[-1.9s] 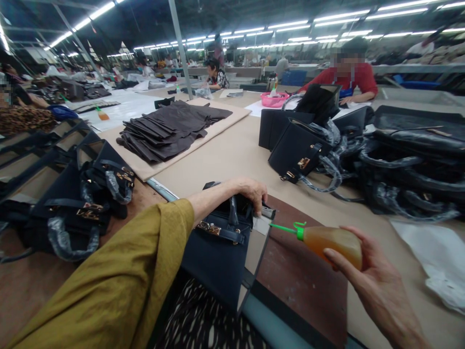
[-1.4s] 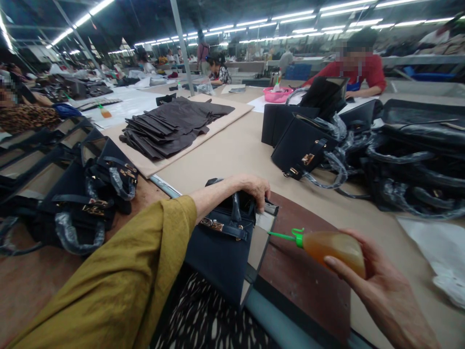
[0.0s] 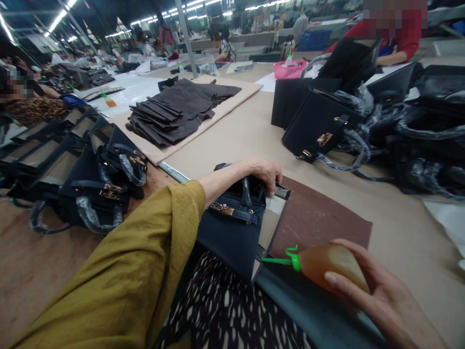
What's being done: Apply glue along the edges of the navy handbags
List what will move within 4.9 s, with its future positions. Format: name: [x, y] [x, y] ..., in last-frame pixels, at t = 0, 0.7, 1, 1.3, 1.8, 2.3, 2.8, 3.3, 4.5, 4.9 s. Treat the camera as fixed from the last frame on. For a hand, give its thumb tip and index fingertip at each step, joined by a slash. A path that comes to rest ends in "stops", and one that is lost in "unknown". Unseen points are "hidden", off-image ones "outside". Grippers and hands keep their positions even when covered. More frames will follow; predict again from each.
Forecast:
glue squeeze bottle with green nozzle: [331, 268] [372, 245] [345, 223] [334, 210] [330, 215] [326, 218] [325, 215] [327, 224] [327, 227] [327, 231]
navy handbag with wrapped handles: [236, 221] [251, 169] [249, 175] [243, 183] [239, 193] [235, 199] [234, 206] [233, 212] [233, 218] [232, 221]
left hand: [271, 197]/[274, 191] [287, 147]/[293, 137] [285, 155]/[288, 153] [280, 170]/[284, 164] [275, 176]/[277, 169] [269, 181]/[271, 175] [265, 180]/[269, 179] [256, 187]/[272, 181] [250, 202]/[267, 196] [250, 202]/[267, 196]
right hand: [326, 269]/[331, 246] [382, 241]/[361, 231] [348, 217]/[348, 211] [332, 209]/[344, 199] unknown

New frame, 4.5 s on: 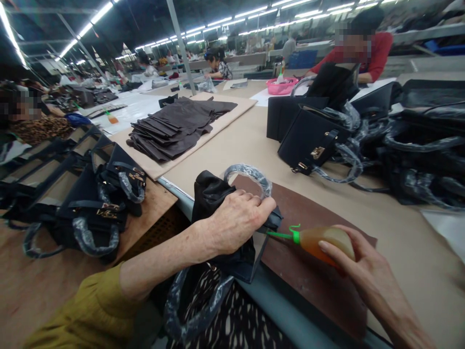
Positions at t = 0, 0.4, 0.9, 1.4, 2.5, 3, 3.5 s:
glue squeeze bottle with green nozzle: [325, 244] [326, 249] [328, 257] [330, 265] hidden hidden [338, 301]
right hand: [322, 240]/[330, 230] [324, 241]/[327, 235] [324, 249]/[324, 239] [324, 255]/[324, 244] unknown

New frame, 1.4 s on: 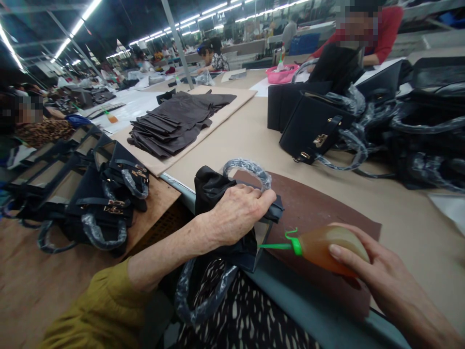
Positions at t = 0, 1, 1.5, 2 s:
glue squeeze bottle with green nozzle: [333, 250] hidden hidden [342, 283]

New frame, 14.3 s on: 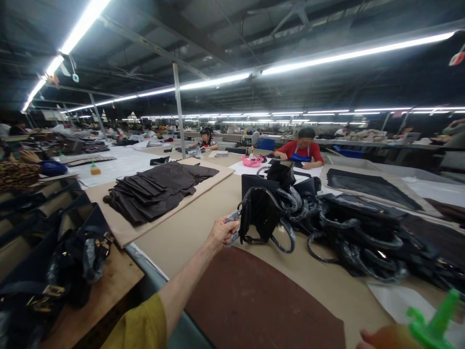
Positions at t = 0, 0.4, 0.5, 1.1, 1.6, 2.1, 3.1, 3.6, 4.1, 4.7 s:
glue squeeze bottle with green nozzle: hidden hidden hidden [389, 280] [332, 223] [314, 223] [323, 227] [321, 230] [328, 238] [314, 242]
navy handbag with wrapped handles: [260, 213] [265, 216] [266, 222] [272, 298] [261, 274] [259, 277] [258, 274] [258, 274] [260, 286] [263, 270]
left hand: [241, 222]/[237, 223] [224, 221]/[226, 220] [219, 222]/[222, 222] [214, 256]/[218, 255] [215, 258]/[218, 256] [252, 261]/[253, 258] unknown

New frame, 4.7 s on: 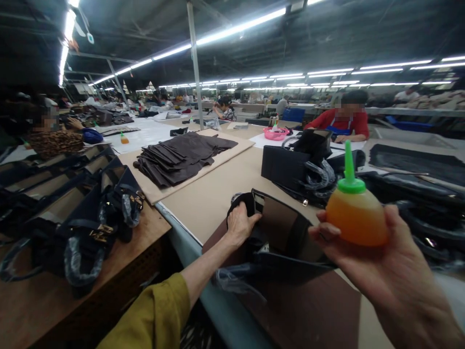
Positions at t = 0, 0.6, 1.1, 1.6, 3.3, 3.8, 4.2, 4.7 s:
glue squeeze bottle with green nozzle: [356, 217] [424, 239] [433, 306] [394, 273] [369, 263] [368, 263] [364, 269] [358, 275]
navy handbag with wrapped handles: [280, 238] [284, 223] [242, 244] [244, 252] stops
left hand: [259, 215]/[245, 210] [256, 183]/[257, 183] [253, 202]/[256, 207] [263, 211]/[263, 210] [262, 211]/[263, 211] [263, 211]/[264, 212] [263, 213]/[266, 215] [263, 214]/[267, 216]
right hand: [385, 206]/[341, 201] outside/[388, 217] [448, 313]/[416, 275] [383, 275]/[404, 251] [360, 269]/[381, 245] [358, 272]/[379, 246] unknown

